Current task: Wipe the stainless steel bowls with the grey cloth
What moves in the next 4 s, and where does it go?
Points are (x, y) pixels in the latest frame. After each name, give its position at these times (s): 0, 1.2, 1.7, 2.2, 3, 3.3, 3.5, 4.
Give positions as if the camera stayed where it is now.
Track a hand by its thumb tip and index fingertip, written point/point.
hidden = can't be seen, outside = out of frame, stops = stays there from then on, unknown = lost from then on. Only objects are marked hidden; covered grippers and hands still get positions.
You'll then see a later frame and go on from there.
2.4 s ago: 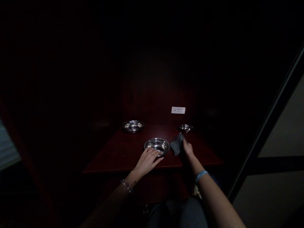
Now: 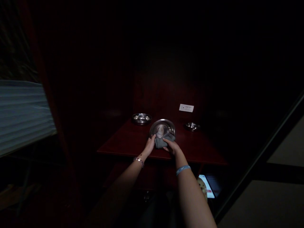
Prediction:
grey cloth: (164, 141) (166, 142) (166, 140) (168, 135) (163, 138) stops
left hand: (156, 134)/(158, 134) (160, 136)/(160, 134) (157, 137)/(158, 134) (163, 137)/(161, 131) (158, 134)/(159, 133) stops
right hand: (163, 139)/(163, 140) (165, 139)/(166, 139) (168, 137)/(169, 139) (167, 134)/(167, 133) (163, 136)/(162, 137) unknown

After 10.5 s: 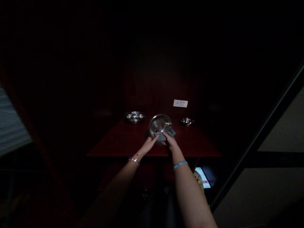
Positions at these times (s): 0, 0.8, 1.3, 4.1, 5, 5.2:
left hand: (159, 136)/(160, 133) (154, 131)/(156, 130) (157, 134)/(155, 130) stops

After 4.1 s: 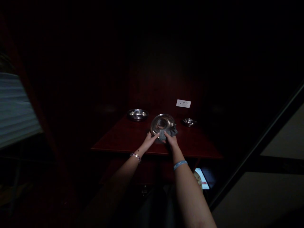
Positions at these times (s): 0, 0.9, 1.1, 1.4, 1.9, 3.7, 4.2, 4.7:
grey cloth: (167, 134) (169, 133) (171, 132) (171, 132) (169, 133) (172, 130) (178, 130) (190, 130)
left hand: (159, 133)/(157, 128) (158, 134)/(157, 127) (157, 133)/(158, 129) (156, 132)/(156, 129) (160, 135)/(159, 129) (165, 142)/(166, 135) (160, 136)/(160, 133) (154, 129)/(157, 129)
right hand: (164, 132)/(165, 131) (167, 132)/(170, 130) (169, 132)/(171, 131) (169, 132)/(171, 130) (167, 133)/(169, 132) (169, 130)/(172, 129) (174, 129)/(179, 129) (187, 130)/(194, 133)

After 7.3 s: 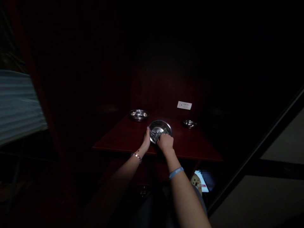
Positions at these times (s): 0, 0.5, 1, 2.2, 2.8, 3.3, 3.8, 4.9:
grey cloth: (158, 136) (163, 132) (163, 132) (159, 136) (172, 129) (176, 128) (185, 129) (167, 130)
right hand: (160, 138)/(161, 139) (161, 138)/(164, 131) (160, 138)/(160, 128) (161, 132)/(158, 136) (178, 128)/(174, 125) (181, 128)/(176, 125) (188, 131)/(184, 126) (175, 127)/(167, 127)

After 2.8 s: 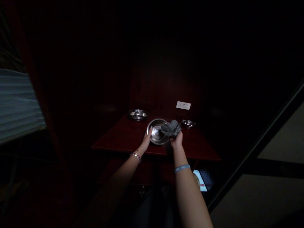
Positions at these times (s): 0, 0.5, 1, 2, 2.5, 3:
grey cloth: (171, 129) (175, 128) (184, 128) (166, 130) (165, 132) (166, 137)
right hand: (177, 128)/(173, 125) (180, 128)/(175, 125) (187, 131)/(183, 126) (174, 126)/(166, 127) (165, 131)/(167, 131) (165, 136)/(169, 140)

